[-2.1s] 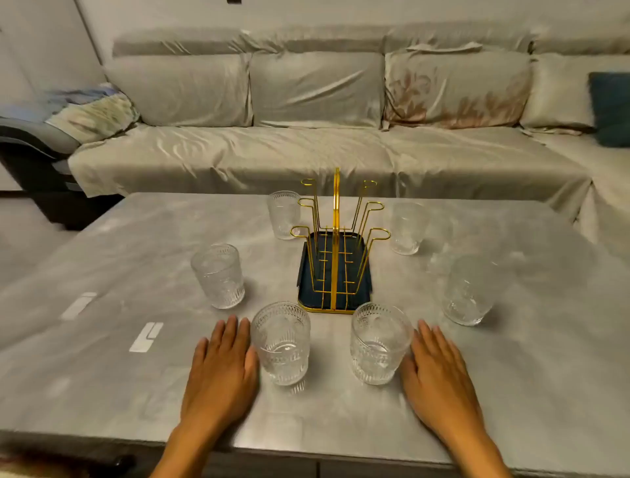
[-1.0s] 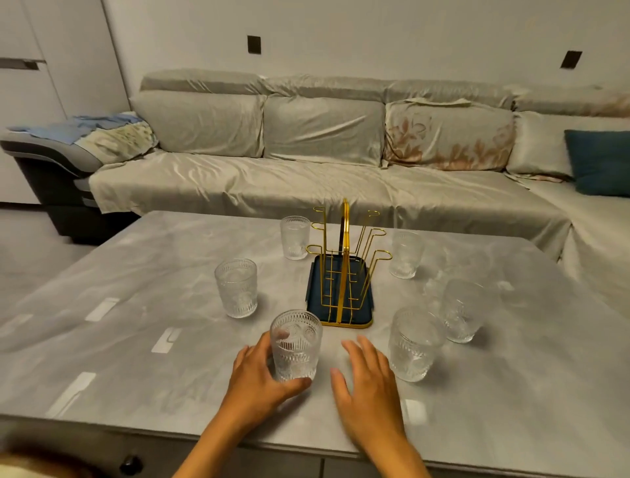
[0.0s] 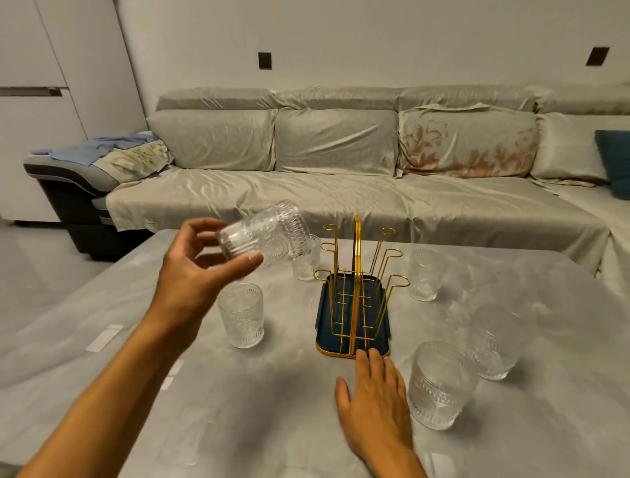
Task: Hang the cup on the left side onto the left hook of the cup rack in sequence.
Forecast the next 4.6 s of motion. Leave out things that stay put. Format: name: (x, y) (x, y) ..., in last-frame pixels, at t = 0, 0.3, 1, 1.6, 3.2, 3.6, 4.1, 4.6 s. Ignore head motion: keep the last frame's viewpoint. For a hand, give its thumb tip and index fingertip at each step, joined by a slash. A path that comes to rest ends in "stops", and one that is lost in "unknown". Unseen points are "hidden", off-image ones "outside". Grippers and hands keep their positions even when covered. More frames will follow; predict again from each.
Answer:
clear ribbed glass cup: (264, 237) (302, 240) (317, 296) stops
clear ribbed glass cup: (242, 315) (242, 315) (242, 315) (242, 315) (323, 252) stops
left hand: (263, 261)/(234, 222) (313, 237)/(300, 192) (331, 289)/(327, 252) (243, 341)/(222, 307) (332, 256)/(330, 223) (335, 262)/(331, 233) (288, 270)/(278, 254) (305, 263)/(291, 257)
right hand: (341, 373)/(363, 341) (340, 372)/(363, 340) (339, 372)/(362, 339) (340, 372)/(362, 339) (332, 373)/(355, 335) (333, 371)/(355, 334) (339, 359)/(355, 383) (344, 360)/(356, 386)

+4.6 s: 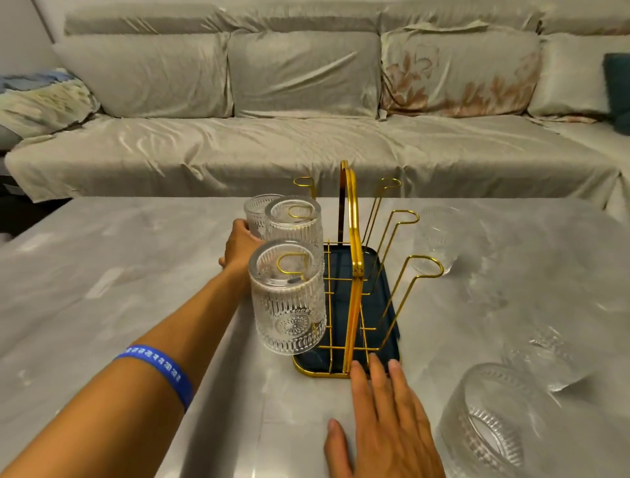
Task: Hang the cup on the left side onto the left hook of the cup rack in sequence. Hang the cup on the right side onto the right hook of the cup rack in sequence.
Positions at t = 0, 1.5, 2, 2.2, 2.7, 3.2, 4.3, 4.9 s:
clear ribbed glass cup: (262, 216) (303, 185) (301, 192) stops
clear ribbed glass cup: (500, 429) (500, 429) (500, 429) (500, 429) (500, 429) (508, 407) (433, 294) (422, 298)
left hand: (274, 235)/(253, 228) (320, 197)/(303, 160) (304, 167)/(283, 165) (225, 250)/(224, 242) (306, 418)/(292, 353) (306, 419)/(296, 355) (311, 423)/(302, 354) (311, 421)/(302, 355)
right hand: (339, 394)/(356, 411) (343, 394)/(353, 429) (339, 406)/(352, 385) (334, 414)/(358, 351) outside (480, 452)/(539, 375) (414, 277)/(430, 244) (450, 330)/(492, 267)

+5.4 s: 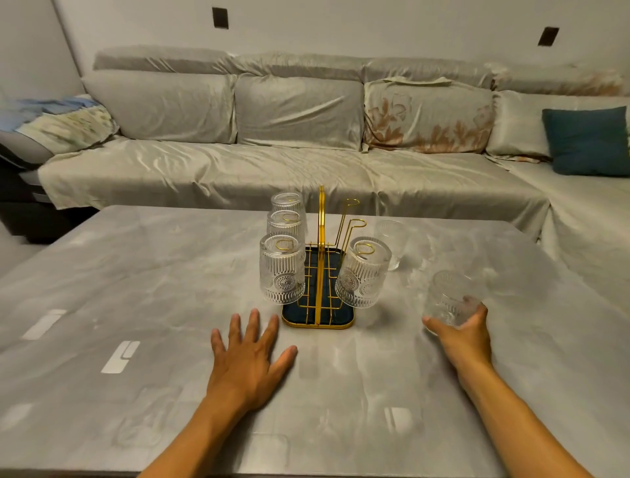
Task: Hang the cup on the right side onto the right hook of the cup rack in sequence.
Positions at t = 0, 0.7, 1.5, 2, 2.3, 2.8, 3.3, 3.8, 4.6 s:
clear ribbed glass cup: (450, 303) (388, 190) (355, 234) stops
clear ribbed glass cup: (390, 243) (390, 243) (390, 243) (390, 243) (390, 243) (391, 242) (411, 190) (358, 180) (348, 215)
right hand: (421, 315)/(463, 296) (373, 179)/(396, 153) (345, 235)/(353, 207) (364, 210)/(373, 204) (397, 262)/(421, 251) (374, 253)/(393, 243) (404, 194)/(435, 174) (346, 171)/(365, 154) (342, 213)/(350, 193)

